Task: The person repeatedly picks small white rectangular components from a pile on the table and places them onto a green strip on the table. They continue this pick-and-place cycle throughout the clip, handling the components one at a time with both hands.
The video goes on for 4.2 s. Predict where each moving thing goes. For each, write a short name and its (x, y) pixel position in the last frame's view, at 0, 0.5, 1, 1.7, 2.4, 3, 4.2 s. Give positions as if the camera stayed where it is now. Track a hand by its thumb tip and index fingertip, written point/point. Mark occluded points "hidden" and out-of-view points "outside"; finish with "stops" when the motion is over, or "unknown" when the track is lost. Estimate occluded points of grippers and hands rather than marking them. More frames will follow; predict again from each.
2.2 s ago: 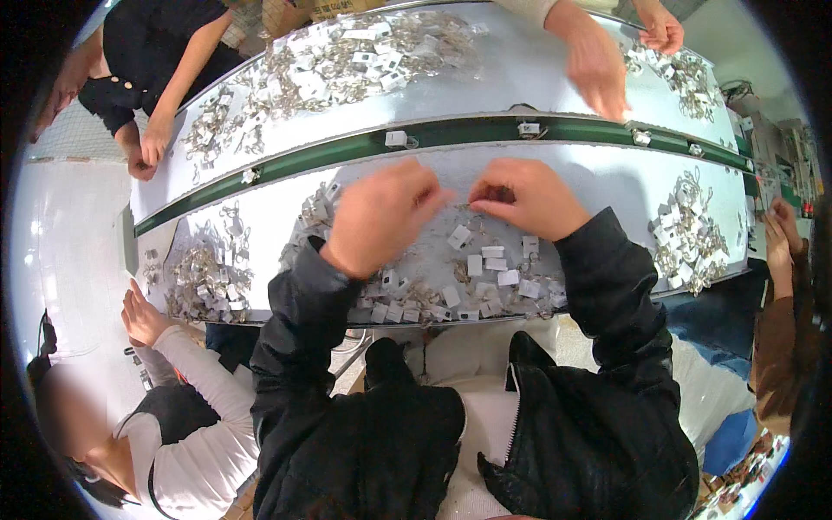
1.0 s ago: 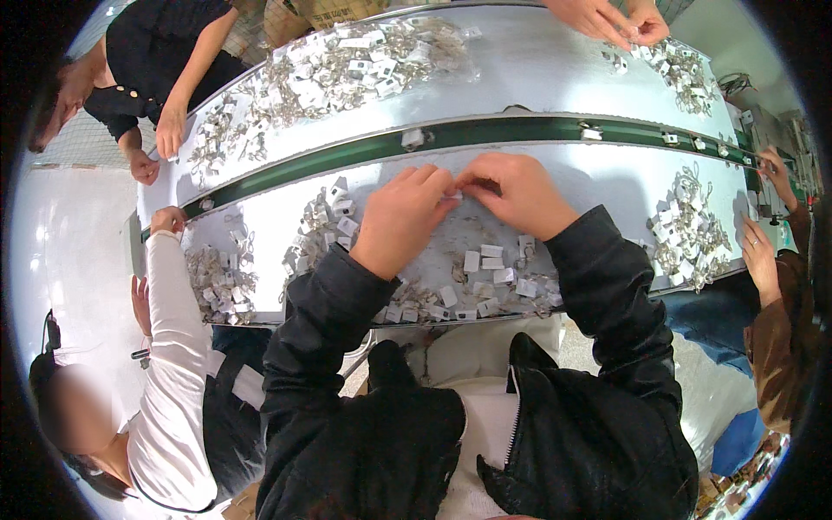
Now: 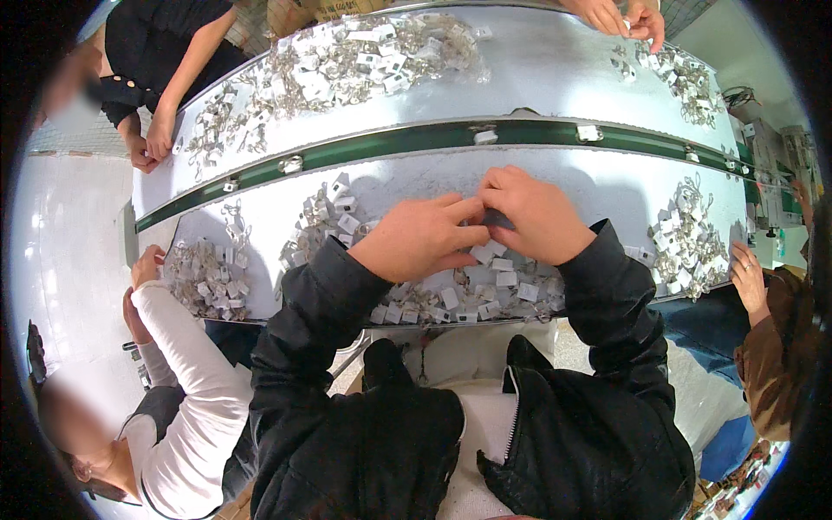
small white rectangular component: (482, 252) (470, 181) (455, 175) (462, 190) (487, 195) (486, 165) hidden
small white rectangular component: (497, 246) (497, 246) (497, 246) (497, 246) (497, 246) (497, 246) (524, 243)
left hand: (464, 255)/(480, 240) (456, 190)/(467, 179) (452, 189)/(448, 159) (456, 195)/(464, 178) (448, 240)/(472, 219) (441, 192)/(449, 179) (453, 181)/(450, 159)
right hand: (488, 228)/(485, 211) (477, 194)/(472, 176) (474, 188)/(469, 170) (482, 195)/(483, 186) (492, 205)/(487, 187) (490, 177)/(492, 162) (520, 249)/(512, 230)

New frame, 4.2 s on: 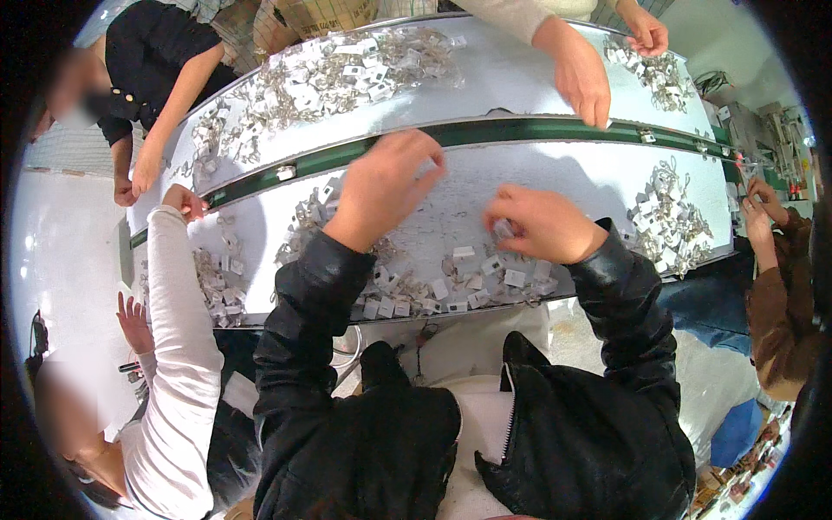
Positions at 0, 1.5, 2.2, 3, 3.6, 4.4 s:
small white rectangular component: (504, 227) (450, 189) (461, 164) (474, 136) stops
small white rectangular component: (491, 265) (491, 265) (474, 218) (578, 168) (651, 134) (651, 134)
small white rectangular component: hidden (489, 259) (489, 259) (489, 259) (467, 194) (458, 188)
left hand: (436, 180)/(432, 159) (445, 200)/(451, 182) (395, 174)/(397, 166) (449, 203)/(454, 191) (442, 184)/(442, 163) (453, 206)/(458, 192)
right hand: (504, 241)/(495, 223) (463, 193)/(460, 179) (464, 200)/(465, 190) (478, 197)/(454, 158) (477, 208)/(472, 192) (474, 203)/(476, 183)

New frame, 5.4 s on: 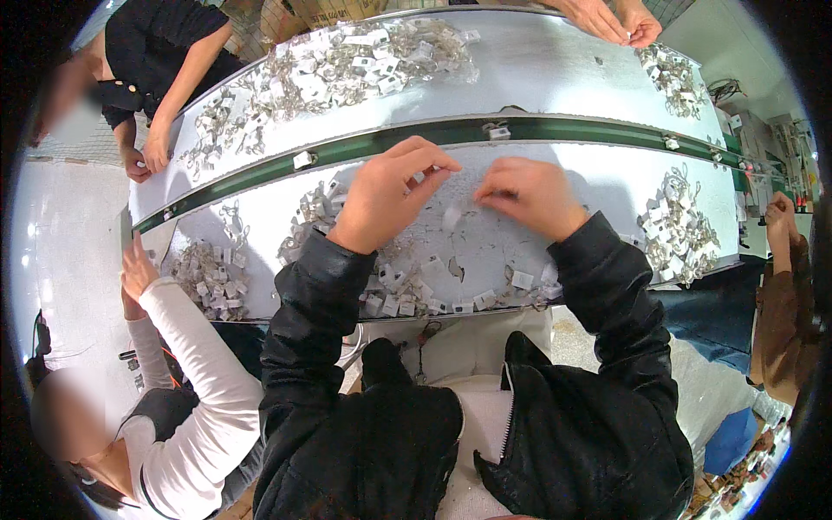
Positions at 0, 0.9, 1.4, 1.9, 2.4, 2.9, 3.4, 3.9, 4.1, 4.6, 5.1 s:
small white rectangular component: (452, 217) hidden hidden (465, 133) (465, 133) (465, 133) (465, 133) (465, 133) hidden hidden hidden
small white rectangular component: hidden hidden hidden (474, 193) (435, 163) (396, 137) (462, 134) stops
pile of white components with metal rings: (364, 260) (364, 260) (364, 260) (364, 260) (364, 260) (364, 260) (362, 261) (384, 263) (384, 263) (465, 264) (458, 261)
left hand: (445, 180)/(453, 167) (455, 204)/(461, 185) (387, 145)/(389, 133) (457, 192)/(468, 168) (461, 202)/(467, 187) (387, 149)/(393, 133) (361, 256)/(335, 196) (329, 236)/(311, 201) (310, 240)/(282, 209) (452, 267)/(451, 220) (432, 206)/(447, 187)
right hand: (484, 202)/(482, 194) (475, 196)/(483, 189) (440, 266)/(434, 245) (488, 197)/(477, 181) (477, 210)/(475, 194) (496, 163)/(494, 137) (493, 167)/(485, 157) (409, 227)/(383, 202) (421, 244)/(410, 230) (420, 198)/(401, 174) (477, 208)/(474, 190)

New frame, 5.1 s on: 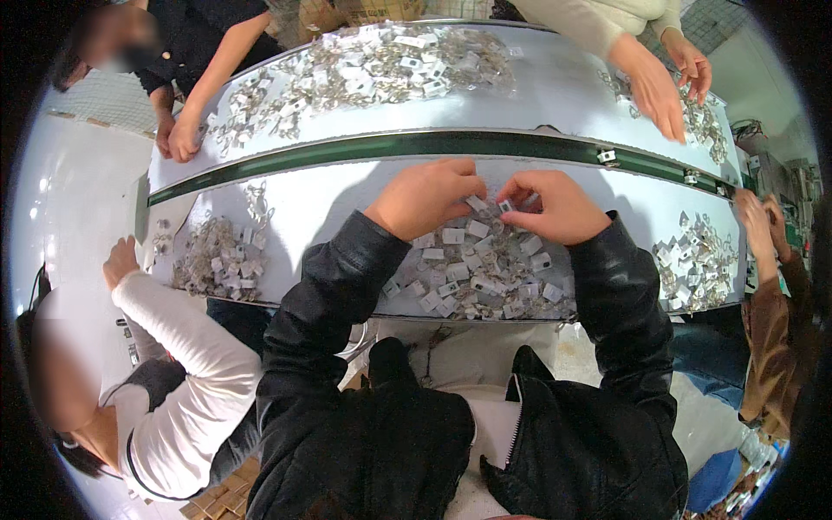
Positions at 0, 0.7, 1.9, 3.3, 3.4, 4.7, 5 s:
small white rectangular component: (477, 204) (462, 172) (435, 144) (634, 159) (634, 159) (634, 159) hidden
small white rectangular component: (477, 229) (477, 229) (476, 220) (487, 181) (484, 178) (482, 187) (483, 189)
left hand: (460, 212)/(477, 196) (460, 184)/(461, 170) (432, 150)/(435, 133) (478, 193)/(482, 175) (477, 189)/(480, 170) (479, 199)/(475, 182) (473, 201)/(469, 186)
right hand: (504, 219)/(502, 202) (506, 191)/(501, 180) (484, 236)/(487, 218) (495, 196)/(492, 166) (494, 196)/(492, 163) (499, 196)/(489, 174) (501, 199)/(488, 177)

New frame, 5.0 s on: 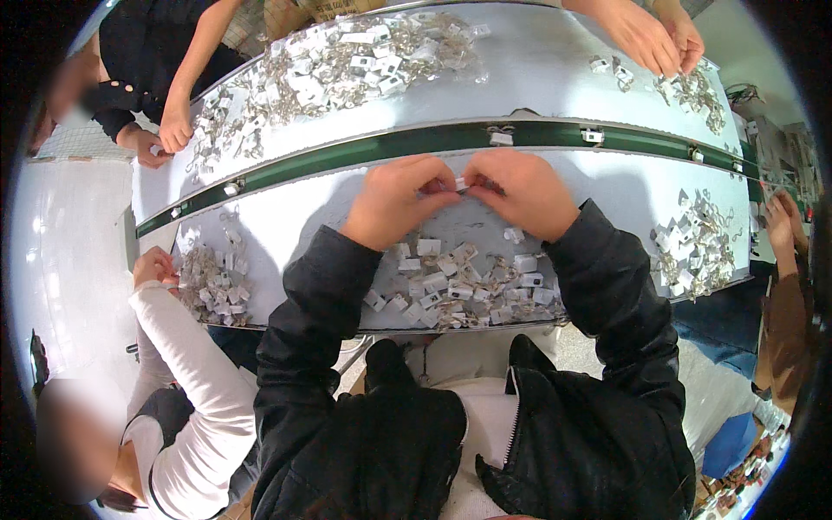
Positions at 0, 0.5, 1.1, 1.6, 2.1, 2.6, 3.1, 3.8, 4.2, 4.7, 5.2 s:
small white rectangular component: (460, 185) (386, 145) (490, 133) (490, 133) (490, 133) (490, 133) (490, 133) hidden hidden hidden hidden
small white rectangular component: (514, 234) (498, 249) (474, 185) (488, 175) (463, 190) (364, 146) (700, 156) stops
small white rectangular component: (429, 247) (429, 247) (429, 247) (429, 247) (429, 247) (429, 247) (432, 199) (458, 178) (467, 173) (442, 164) (266, 153)
left hand: (449, 200)/(443, 184) (386, 157)/(383, 151) (462, 204)/(462, 187) (468, 210)/(464, 198) (459, 199)/(451, 177) (372, 158)/(359, 146) (440, 212)/(442, 189) (453, 197)/(456, 172) (451, 184)/(459, 173) (437, 174)/(440, 159) (263, 160)/(253, 153)
right hand: (480, 194)/(463, 172) (507, 236)/(488, 232) (489, 197)/(482, 180) (490, 186)/(480, 164) (482, 201)/(467, 176) (448, 221)/(432, 198) (476, 202)/(480, 192) (486, 176)/(492, 178) (481, 173)/(487, 167) (474, 189)/(468, 161) (471, 207)/(459, 195)

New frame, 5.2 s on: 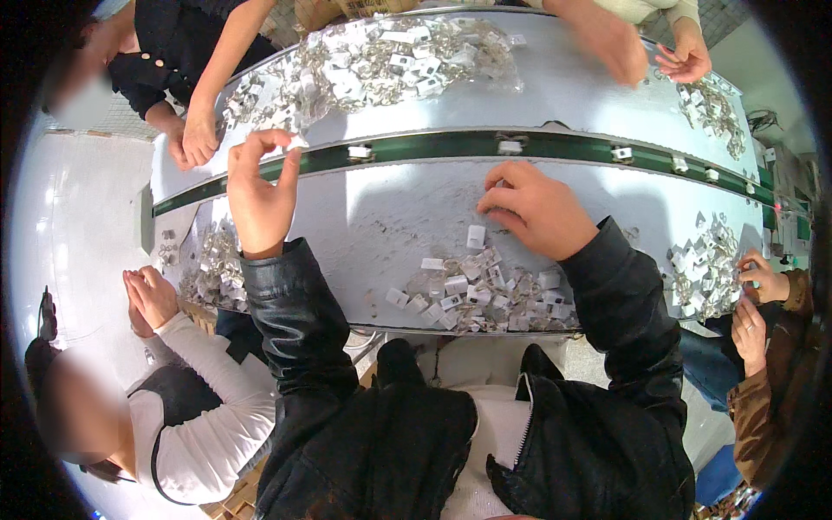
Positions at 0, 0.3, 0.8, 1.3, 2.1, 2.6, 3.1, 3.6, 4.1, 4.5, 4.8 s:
small white rectangular component: (298, 142) (336, 144) (402, 151) (402, 151) (402, 151) (402, 151) (402, 151) (402, 151) hidden hidden hidden
small white rectangular component: (476, 237) (476, 237) (489, 233) (494, 214) (428, 158) (729, 179) stops
small white rectangular component: hidden hidden hidden hidden (433, 260) (460, 213) (456, 235) (464, 205) (471, 198) (476, 193) (478, 195)
left hand: (294, 149)/(285, 141) (322, 166)/(327, 155) (476, 231)/(489, 214) (479, 227)/(482, 208) (413, 181)/(421, 159) (451, 230)/(465, 212) (438, 247)/(454, 223) (454, 205)/(465, 190) (463, 194)/(466, 174) (475, 201)/(474, 184) (476, 202)/(473, 185)
right hand: (497, 214)/(486, 200) (507, 194)/(509, 177) (504, 199)/(500, 182) (503, 223)/(490, 182) (505, 193)/(499, 147) (474, 236)/(468, 202) (501, 245)/(501, 239) (501, 236)/(506, 216) (500, 182)/(497, 170) (494, 195)/(480, 176) (499, 187)/(489, 172)

